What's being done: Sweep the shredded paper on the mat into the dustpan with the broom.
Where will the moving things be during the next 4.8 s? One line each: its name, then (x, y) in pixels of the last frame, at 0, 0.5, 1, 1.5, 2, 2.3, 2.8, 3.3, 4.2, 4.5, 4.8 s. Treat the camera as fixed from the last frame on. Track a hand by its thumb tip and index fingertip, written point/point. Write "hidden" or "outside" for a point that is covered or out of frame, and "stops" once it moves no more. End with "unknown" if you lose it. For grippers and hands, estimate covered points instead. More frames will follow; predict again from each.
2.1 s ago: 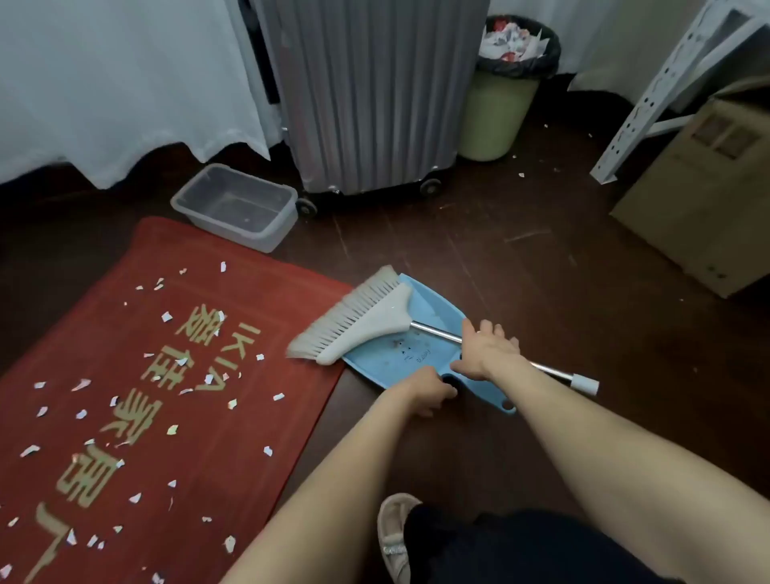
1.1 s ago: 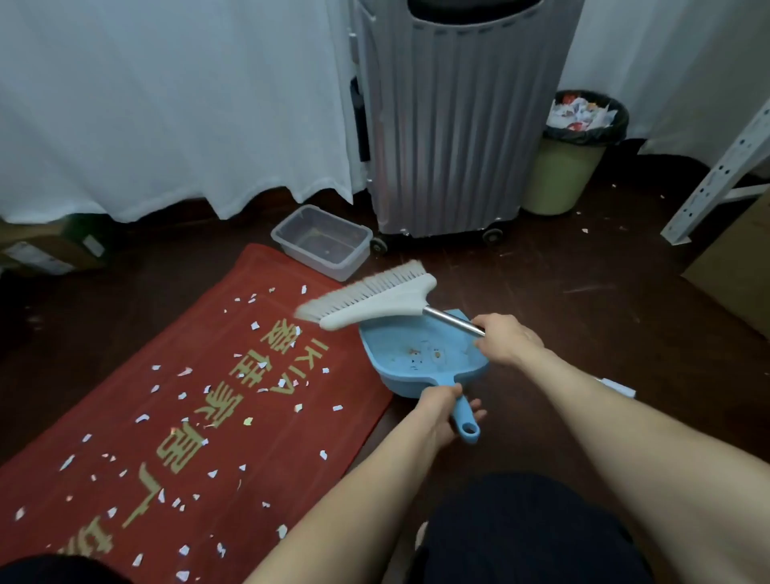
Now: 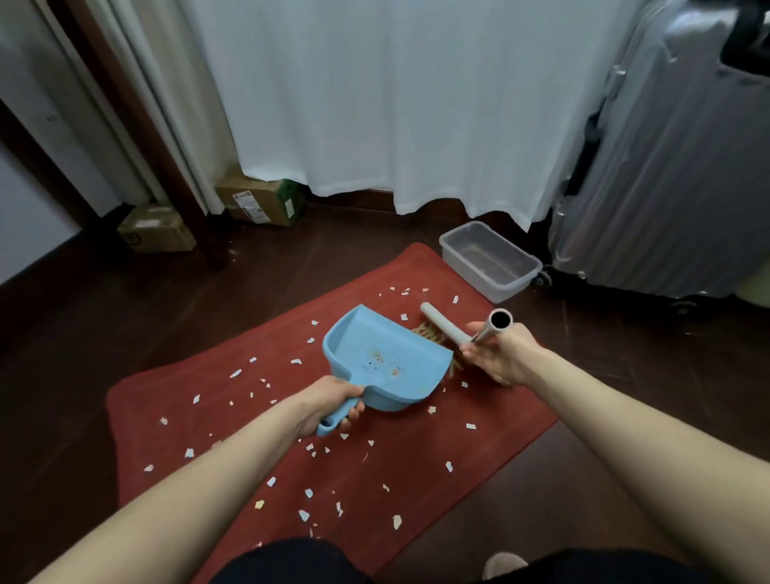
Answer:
white broom with metal handle: (460, 336) (471, 332) (466, 304) (448, 303) (444, 305) (449, 291) (449, 297) (430, 303) (446, 300) (434, 303) (431, 276)
blue plastic dustpan: (383, 361) (390, 356) (382, 354) (383, 348) (379, 351) (380, 350) (379, 350) (376, 351) (375, 354) (374, 347) (365, 337)
left hand: (361, 391)/(362, 400) (374, 379)/(378, 391) (365, 374)/(368, 384) (361, 366)/(365, 376) (356, 366)/(359, 377) (357, 370)/(362, 378) (355, 368)/(360, 378) (349, 369)/(354, 378) (344, 374)/(349, 383) (346, 369)/(351, 377) (340, 355)/(345, 364)
right hand: (482, 333)/(470, 333) (478, 311)/(476, 315) (471, 286)/(470, 296) (463, 279)/(458, 282) (456, 292)/(457, 295) (457, 277)/(454, 279) (468, 273)/(468, 275) (453, 271)/(452, 273) (467, 280)/(470, 282) (456, 280)/(456, 281) (435, 266)/(439, 268)

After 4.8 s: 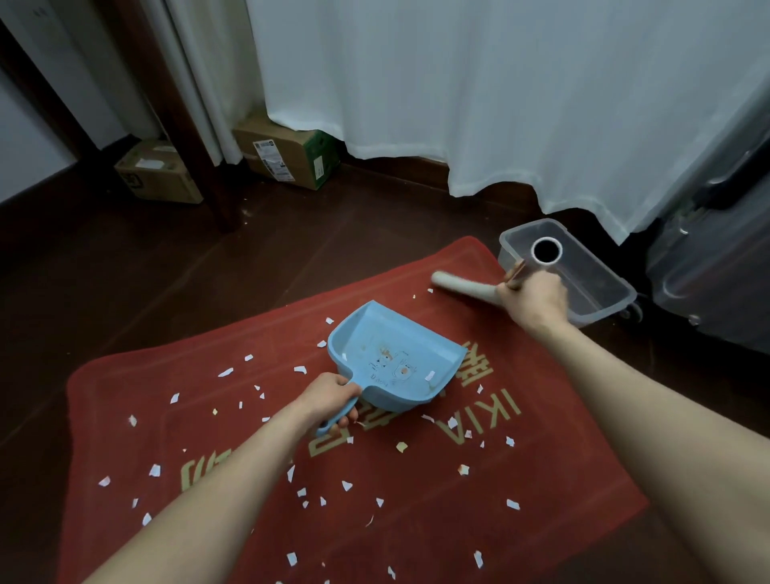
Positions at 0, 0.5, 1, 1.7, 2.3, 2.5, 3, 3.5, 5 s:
white broom with metal handle: (491, 293) (473, 307) (454, 304) (457, 317) (561, 399) (489, 441) (483, 445) (460, 440) (486, 450)
blue plastic dustpan: (391, 360) (389, 357) (389, 361) (382, 369) (399, 454) (402, 466) (402, 487) (394, 503) (371, 484)
left hand: (356, 389)/(360, 399) (354, 387)/(359, 398) (352, 391)/(359, 398) (346, 401)/(351, 412) (330, 465)/(327, 482) (334, 477)/(330, 500) (333, 498)/(328, 524) (321, 511)/(315, 536) (308, 518)/(309, 542)
right hand: (506, 287)/(510, 290) (493, 299)/(493, 297) (495, 287)/(493, 286) (469, 316)/(475, 314) (579, 395)/(585, 398) (530, 420)/(533, 423) (544, 427)/(551, 437) (530, 419)/(540, 430) (494, 435)/(507, 444)

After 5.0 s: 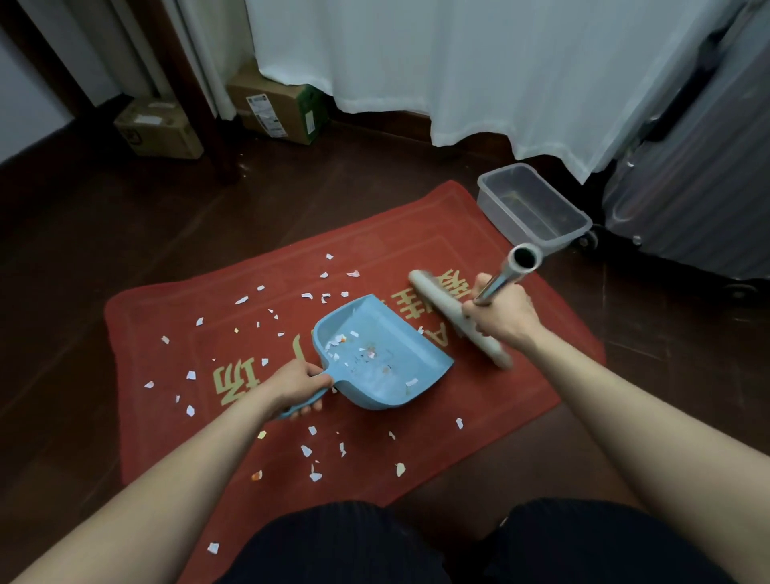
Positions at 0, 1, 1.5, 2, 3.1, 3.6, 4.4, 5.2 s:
white broom with metal handle: (462, 317) (457, 341) (423, 259) (376, 252) (399, 221) (362, 248) (379, 236) (356, 330)
blue plastic dustpan: (375, 355) (362, 371) (308, 347) (302, 339) (300, 315) (305, 297) (289, 315) (287, 361)
left hand: (328, 379)/(330, 396) (314, 398)/(317, 414) (273, 386)/(280, 396) (267, 375)/(271, 385) (270, 348)/(275, 359) (278, 322)/(284, 334) (253, 352)/(258, 366) (239, 397)/(245, 410)
right hand: (468, 306)/(478, 309) (473, 321)/(475, 333) (439, 248)/(442, 254) (401, 237)/(398, 234) (412, 219)/(411, 215) (389, 227)/(386, 227) (401, 223)/(396, 226) (376, 313)/(377, 313)

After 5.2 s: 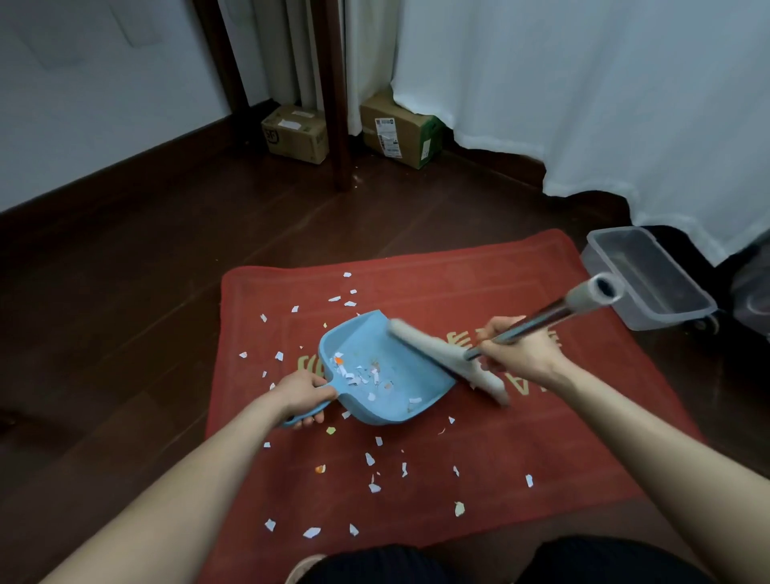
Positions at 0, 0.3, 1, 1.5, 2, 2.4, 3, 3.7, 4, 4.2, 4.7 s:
white broom with metal handle: (460, 359) (510, 333) (459, 358) (448, 302) (402, 260) (409, 266) (411, 322) (393, 320) (384, 351) (415, 318) (424, 320)
blue plastic dustpan: (380, 370) (381, 383) (382, 392) (308, 368) (315, 338) (316, 338) (315, 364) (318, 379) (318, 383) stops
left hand: (332, 391)/(334, 406) (332, 403)/(331, 416) (335, 412)/(335, 428) (270, 401)/(276, 413) (283, 370)/(290, 379) (282, 370)/(291, 377) (266, 397)/(268, 409) (269, 411)/(273, 424) (271, 413)/(277, 427) (269, 415)/(274, 430) (269, 422)/(273, 437)
right hand: (483, 348)/(485, 348) (528, 330)/(525, 330) (503, 341)/(496, 341) (472, 292)/(474, 295) (418, 260)/(414, 265) (424, 264)/(419, 262) (420, 324)/(420, 324) (427, 307)/(418, 305) (406, 345)/(401, 344) (438, 312)/(429, 310) (438, 318)/(434, 316)

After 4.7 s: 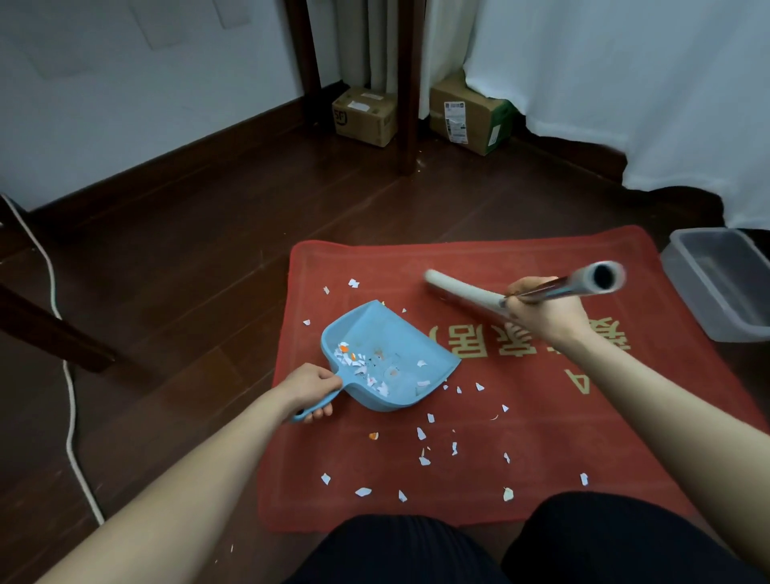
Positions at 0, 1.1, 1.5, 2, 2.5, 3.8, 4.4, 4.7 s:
white broom with metal handle: (494, 302) (439, 338) (462, 333) (445, 340) (490, 313) (632, 335) (664, 361) (583, 387)
blue plastic dustpan: (383, 358) (376, 359) (379, 361) (380, 364) (384, 364) (440, 371) (492, 382) (491, 385)
left hand: (336, 383)/(339, 398) (330, 384)/(333, 398) (333, 387)/(335, 401) (332, 387)/(334, 400) (337, 389)/(339, 404) (382, 387)/(381, 402) (442, 394)/(443, 409) (442, 395)/(443, 412)
right hand: (509, 301)/(505, 299) (462, 334)/(455, 330) (472, 337)/(478, 335) (467, 337)/(466, 333) (503, 311)/(506, 308) (686, 323)/(661, 329) (714, 357)/(698, 362) (642, 369)/(637, 376)

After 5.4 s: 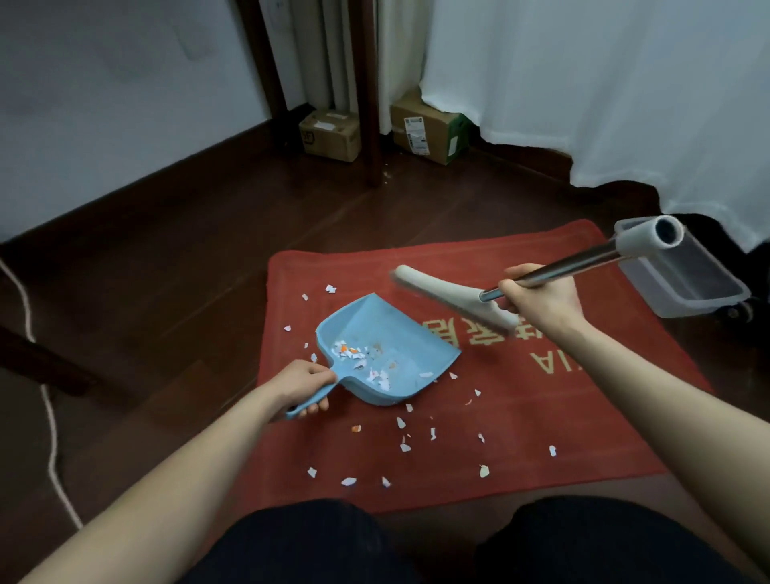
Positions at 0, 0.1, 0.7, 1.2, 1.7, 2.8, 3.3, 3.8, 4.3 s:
white broom with metal handle: (473, 299) (450, 298) (364, 277) (347, 290) (353, 287) (360, 281) (345, 247) (329, 249) (319, 258)
blue plastic dustpan: (380, 350) (347, 351) (290, 336) (288, 337) (304, 330) (307, 329) (277, 312) stops
left hand: (332, 377)/(335, 392) (304, 382)/(305, 397) (256, 368)/(261, 379) (252, 369)/(259, 382) (271, 360)/(275, 371) (276, 363)/(283, 372) (255, 350)/(261, 361) stops
right hand: (507, 286)/(498, 281) (482, 283)/(470, 286) (373, 275)/(376, 275) (369, 279)/(363, 275) (383, 271)/(377, 269) (396, 259)/(389, 257) (363, 245)/(359, 241) (357, 225)/(350, 223) (353, 237)/(346, 235)

